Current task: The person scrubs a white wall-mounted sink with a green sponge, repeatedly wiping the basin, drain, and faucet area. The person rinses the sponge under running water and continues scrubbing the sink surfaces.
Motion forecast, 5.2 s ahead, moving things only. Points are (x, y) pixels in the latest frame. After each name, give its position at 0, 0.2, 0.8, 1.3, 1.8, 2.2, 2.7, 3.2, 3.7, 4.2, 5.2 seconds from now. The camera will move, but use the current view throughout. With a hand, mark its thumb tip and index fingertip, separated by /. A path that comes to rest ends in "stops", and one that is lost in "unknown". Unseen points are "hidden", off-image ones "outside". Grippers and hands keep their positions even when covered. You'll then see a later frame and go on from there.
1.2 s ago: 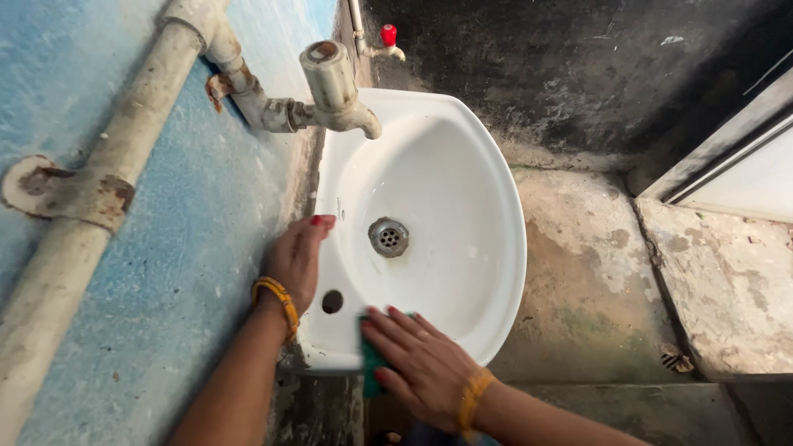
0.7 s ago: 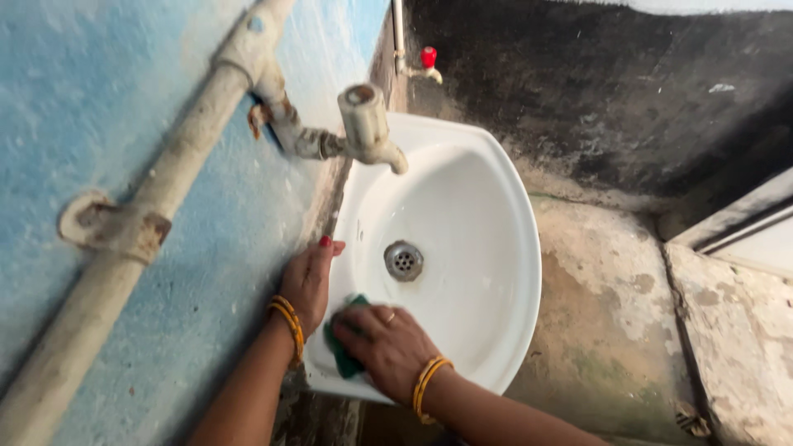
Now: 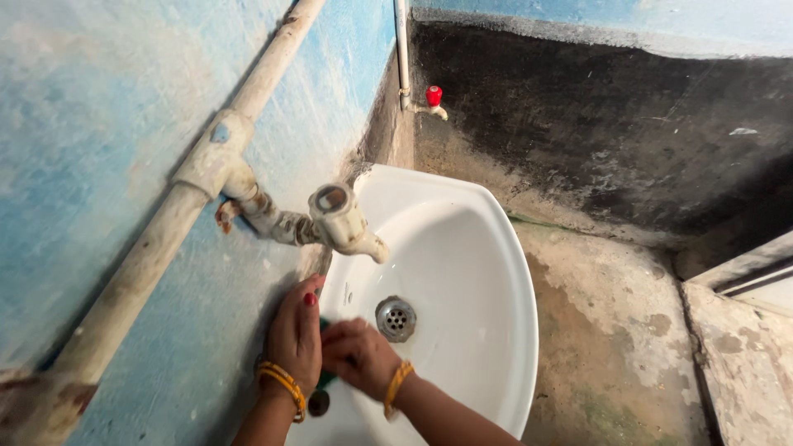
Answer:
green sponge: (326, 351) (337, 280) (338, 283) (342, 229) (391, 183) (432, 226) (337, 329) (355, 249) (335, 321) (336, 313) (437, 328)
left hand: (309, 293)/(318, 278) (312, 295)/(317, 273) (333, 298)/(322, 264) (378, 286)/(365, 224) (376, 272)/(361, 220) (372, 265)/(365, 216) (367, 258)/(362, 208) (361, 251)/(358, 206) (362, 248)/(361, 204) (358, 270)/(365, 241) (369, 373)/(363, 329)
right hand: (327, 367)/(322, 358) (341, 276)/(338, 263) (339, 277)/(338, 266) (352, 295)/(335, 259) (387, 210)/(389, 177) (395, 239)/(436, 220) (348, 345)/(336, 294) (333, 296)/(338, 247) (317, 329)/(345, 274) (284, 369)/(323, 291) (441, 381)/(440, 329)

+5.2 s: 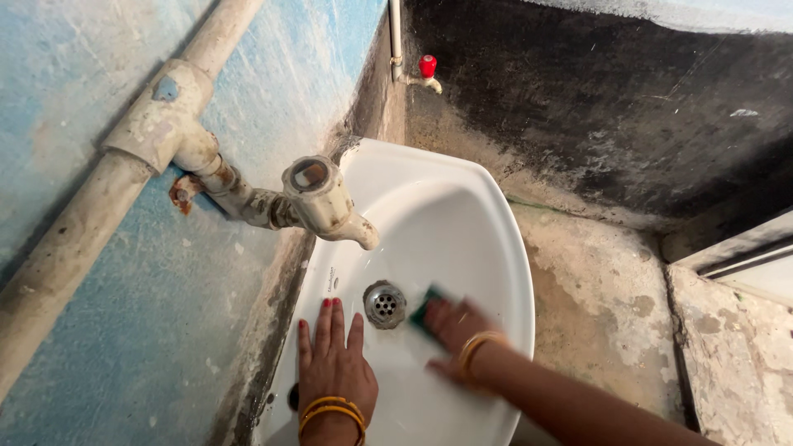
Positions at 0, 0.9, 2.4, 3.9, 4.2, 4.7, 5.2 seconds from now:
green sponge: (430, 312) (376, 289) (355, 390) (332, 294) (336, 274) (407, 181) (393, 158)
left hand: (359, 359)/(353, 314) (350, 315)/(352, 275) (351, 312)/(347, 270) (336, 306)/(325, 263) (346, 274)/(341, 244) (374, 213)/(354, 178) (401, 208)/(389, 166)
right hand: (432, 366)/(432, 313) (359, 346)/(353, 305) (343, 353)/(333, 334) (307, 328)/(307, 304) (310, 296)/(316, 264) (391, 188)/(400, 174) (386, 198)/(383, 163)

